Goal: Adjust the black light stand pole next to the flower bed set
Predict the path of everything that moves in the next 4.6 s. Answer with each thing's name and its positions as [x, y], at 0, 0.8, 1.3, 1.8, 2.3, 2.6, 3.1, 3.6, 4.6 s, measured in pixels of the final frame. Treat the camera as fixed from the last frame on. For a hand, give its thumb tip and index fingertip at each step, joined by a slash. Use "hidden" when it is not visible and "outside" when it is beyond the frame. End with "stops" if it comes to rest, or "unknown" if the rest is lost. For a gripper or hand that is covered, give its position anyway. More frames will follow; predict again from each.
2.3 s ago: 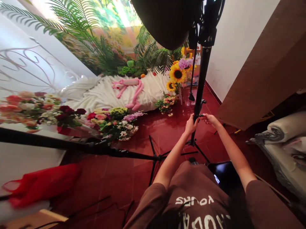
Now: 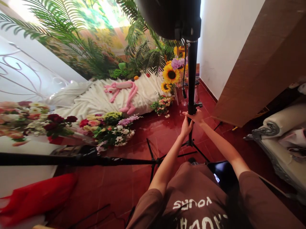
black light stand: [192, 97] [189, 91] [190, 95] [190, 97] [191, 97] [191, 97] [191, 99] [192, 100] [170, 132]
left hand: [193, 120]/[191, 114] [191, 118]/[191, 117] [192, 118]/[192, 117] [192, 118]/[192, 117] [192, 118]/[192, 118] [192, 118]/[192, 118] [192, 119]/[192, 117] [192, 119]/[192, 117] [150, 151]/[154, 150]
right hand: [184, 113]/[189, 116] [184, 98]/[186, 95] [199, 120]/[197, 113] [199, 117]/[196, 113] [200, 111]/[196, 116] [196, 112]/[197, 118] [195, 113]/[196, 113] [197, 112]/[197, 116] [187, 127]/[188, 132]

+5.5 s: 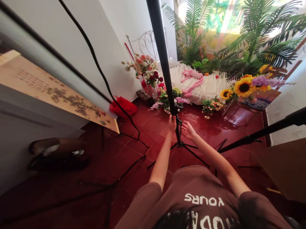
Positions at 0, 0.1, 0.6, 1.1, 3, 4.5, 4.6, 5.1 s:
black light stand: [256, 135] [256, 135] [256, 135] [256, 135] [256, 135] [275, 122] stops
black light stand: [172, 105] [172, 106] [172, 107] [172, 107] [172, 99] [177, 111] stops
left hand: [175, 116]/[175, 116] [174, 116]/[176, 117] [174, 116]/[176, 117] [174, 116]/[176, 117] [173, 103]/[174, 101] [260, 135]/[259, 135] [262, 135]/[260, 138] [261, 136]/[258, 138]
right hand: [184, 122]/[183, 125] [181, 120]/[182, 124] [177, 120]/[182, 124] [177, 121]/[179, 118] [179, 123]/[179, 122] [249, 162]/[246, 163] [252, 161]/[248, 161] [259, 136]/[257, 141]

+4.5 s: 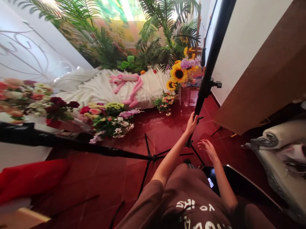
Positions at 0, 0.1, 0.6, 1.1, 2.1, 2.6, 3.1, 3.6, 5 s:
black light stand: [201, 99] [202, 98] [202, 98] [201, 97] [203, 97] [200, 103] [200, 105] [199, 106] [199, 111]
left hand: [197, 116]/[199, 114] [197, 115]/[199, 116] [198, 115]/[199, 117] [197, 115]/[198, 116] [197, 116]/[197, 117] [203, 120]/[198, 114] [202, 120]/[198, 112] [202, 120]/[198, 114] [172, 139]/[171, 138]
right hand: [202, 141]/[202, 142] [203, 138]/[202, 139] [199, 114]/[201, 119] [202, 119]/[202, 117] [195, 89]/[196, 90] [193, 101]/[194, 101] [191, 112]/[194, 111] [205, 120]/[202, 116] [202, 114]/[203, 114]

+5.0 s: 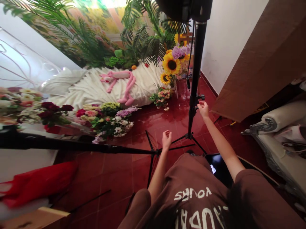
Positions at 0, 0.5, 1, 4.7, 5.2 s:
black light stand: [91, 147] [91, 147] [75, 145] [88, 146] [87, 147]
left hand: [171, 131]/[169, 131] [96, 155]/[97, 152] [86, 152]/[102, 144] [85, 154]/[105, 145] [146, 147]/[150, 145]

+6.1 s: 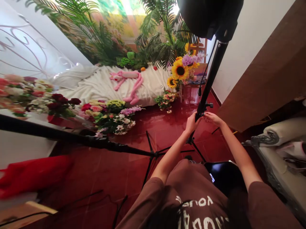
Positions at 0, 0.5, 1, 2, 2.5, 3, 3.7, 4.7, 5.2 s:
black light stand: [203, 102] [202, 103] [202, 103] [205, 93] [205, 94] [204, 94] [196, 115] stops
left hand: [202, 118]/[200, 113] [202, 118]/[199, 113] [202, 117]/[199, 113] [209, 95]/[208, 91] [208, 97]/[207, 93] [208, 97]/[206, 93] [188, 134]/[190, 132] [104, 147]/[113, 142] [106, 147]/[116, 145]
right hand: [204, 115]/[203, 114] [204, 116]/[205, 113] [204, 130]/[202, 125] [208, 115]/[205, 111] [204, 110]/[203, 110] [204, 111]/[202, 110] [194, 126]/[193, 125] [121, 144]/[128, 147] [118, 149]/[129, 146]

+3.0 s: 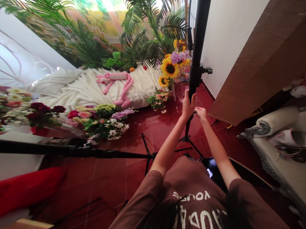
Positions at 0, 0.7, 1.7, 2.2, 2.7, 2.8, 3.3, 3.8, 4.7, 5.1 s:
black light stand: [192, 91] [185, 113] stops
black light stand: [84, 152] [84, 152] [78, 148] [82, 148] [80, 148] [78, 147] [56, 144] [63, 143] [77, 146] [82, 151]
left hand: [195, 94]/[193, 90] [180, 132]/[182, 131] [89, 155]/[100, 149] [91, 155]/[105, 151] [88, 157]/[99, 152] [83, 158]/[94, 152] [9, 163]/[54, 147] [12, 161]/[55, 146] [80, 161]/[67, 157] [136, 147]/[140, 145]
right hand: [194, 109]/[193, 108] [186, 124]/[185, 123] [109, 150]/[116, 152] [105, 156]/[117, 151] [111, 157]/[106, 154] [108, 157]/[106, 154] [106, 154]/[107, 151] [108, 153]/[110, 152] [114, 152]/[114, 151] [160, 140]/[160, 140]

